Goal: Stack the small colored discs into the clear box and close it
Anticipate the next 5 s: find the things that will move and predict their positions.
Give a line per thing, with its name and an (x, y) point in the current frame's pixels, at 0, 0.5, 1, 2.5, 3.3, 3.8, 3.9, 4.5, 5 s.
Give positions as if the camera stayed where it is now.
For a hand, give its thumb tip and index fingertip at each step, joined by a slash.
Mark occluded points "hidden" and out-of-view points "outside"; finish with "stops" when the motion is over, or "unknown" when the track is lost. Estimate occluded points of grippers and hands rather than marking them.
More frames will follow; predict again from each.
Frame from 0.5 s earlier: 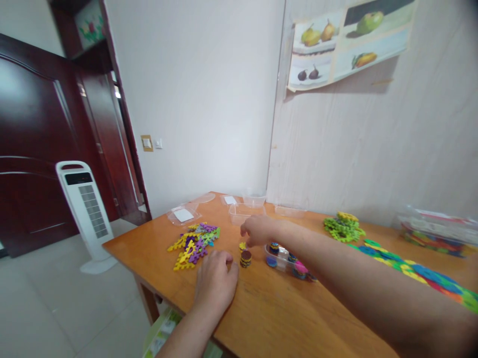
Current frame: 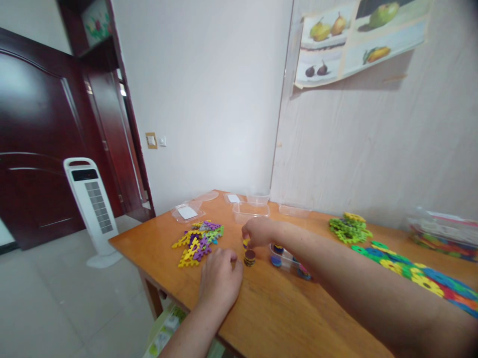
yellow disc: (246, 242) (278, 243) (276, 259) (276, 259) (276, 259) (276, 259) (276, 259) hidden hidden
dark blue disc: hidden (247, 244) (247, 244) (247, 244) (247, 245) (269, 236) (276, 239) (276, 256) (275, 256)
right hand: (250, 252)/(245, 240) (285, 251)/(277, 240) (281, 239)/(276, 238) (275, 233)/(274, 235) (251, 253)/(248, 243) (276, 243)/(269, 233) (283, 246)/(276, 236) (284, 243)/(280, 245) (278, 251)/(276, 253)

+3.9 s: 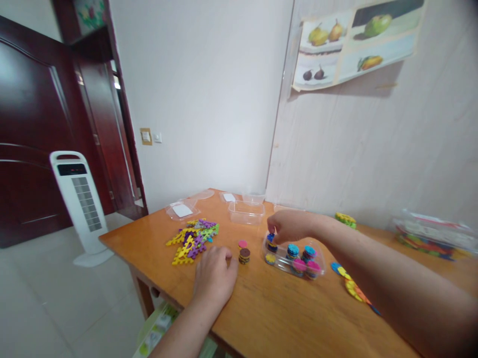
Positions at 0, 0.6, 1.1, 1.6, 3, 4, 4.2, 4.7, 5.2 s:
dark blue disc: (270, 238) (270, 255) (269, 254) (269, 258) (269, 258) hidden hidden hidden hidden
pink disc: (243, 244) (243, 244) (243, 244) (243, 244) (273, 241) (269, 259) stops
light blue disc: hidden hidden hidden hidden (243, 243) (242, 244) (241, 243) (272, 240) hidden
right hand: (277, 245)/(271, 235) (278, 242)/(274, 243) (272, 250)/(270, 251) (266, 236)/(260, 233) (281, 248)/(274, 239) (248, 255)/(242, 243) (247, 253)/(242, 243) (280, 247)/(271, 239) (278, 240)/(274, 243)

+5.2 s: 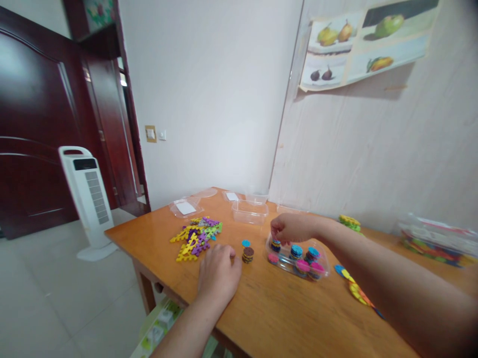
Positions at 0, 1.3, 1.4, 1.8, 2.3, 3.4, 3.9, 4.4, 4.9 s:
light blue disc: (246, 244) (245, 243) (245, 241) (264, 234) (279, 241) hidden hidden hidden hidden
yellow disc: hidden hidden (245, 245) (245, 245) (245, 245) (245, 245) (244, 244) (247, 235) (275, 244)
right hand: (283, 240)/(278, 243) (250, 254)/(244, 242) (250, 251)/(245, 241) (270, 241)/(263, 232) (285, 251)/(279, 241) (276, 236)/(272, 233) (251, 254)/(243, 242) (253, 241)/(248, 233) (282, 250)/(277, 242)

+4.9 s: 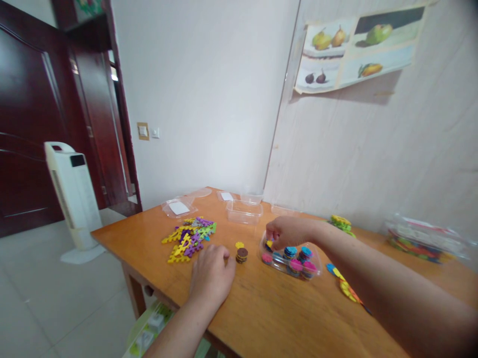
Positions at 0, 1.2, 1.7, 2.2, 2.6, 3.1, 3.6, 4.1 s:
yellow disc: (269, 244) (267, 257) stops
yellow disc: (240, 245) hidden (241, 238) (272, 247) hidden hidden hidden hidden

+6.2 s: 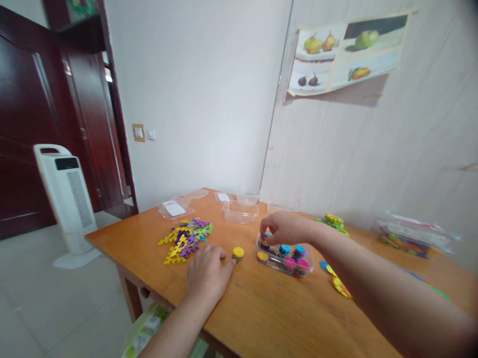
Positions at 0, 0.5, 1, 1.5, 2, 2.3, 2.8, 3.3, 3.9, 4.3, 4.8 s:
yellow disc: (238, 252) (238, 252) (236, 252) (248, 237) (270, 249) hidden hidden hidden hidden hidden hidden
yellow disc: hidden hidden hidden (239, 251) (239, 251) (239, 251) (237, 251) (264, 242) hidden hidden hidden
yellow disc: hidden hidden hidden hidden hidden hidden hidden (239, 252) (238, 251) (251, 239) (269, 252)
right hand: (267, 244)/(263, 236) (273, 245)/(267, 236) (239, 260)/(236, 244) (253, 245)/(247, 235) (275, 252)/(268, 244) (260, 243)/(256, 237) (240, 261)/(237, 247) (267, 248)/(267, 243) (240, 260)/(236, 249) (254, 247)/(248, 238) (278, 253)/(270, 245)

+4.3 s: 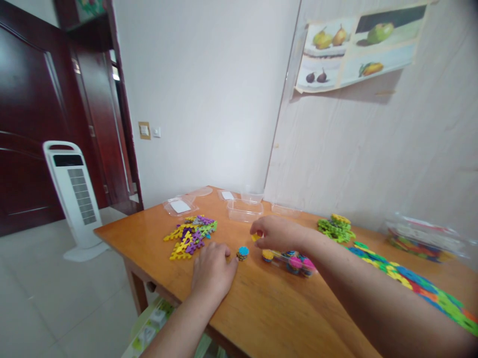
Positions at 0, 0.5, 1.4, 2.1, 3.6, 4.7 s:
yellow disc: (255, 238) (273, 251) hidden hidden hidden (286, 249)
light blue disc: (243, 251) (243, 251) (244, 245) (270, 251) stops
left hand: (233, 259)/(229, 258) (233, 258)/(229, 258) (233, 259)/(228, 259) (233, 258)/(228, 259) (232, 256)/(228, 257) (272, 238)/(272, 246)
right hand: (258, 246)/(252, 236) (283, 252)/(275, 244) (251, 250)/(245, 242) (270, 240)/(264, 236) (287, 241)/(283, 241) (315, 312)/(321, 323)

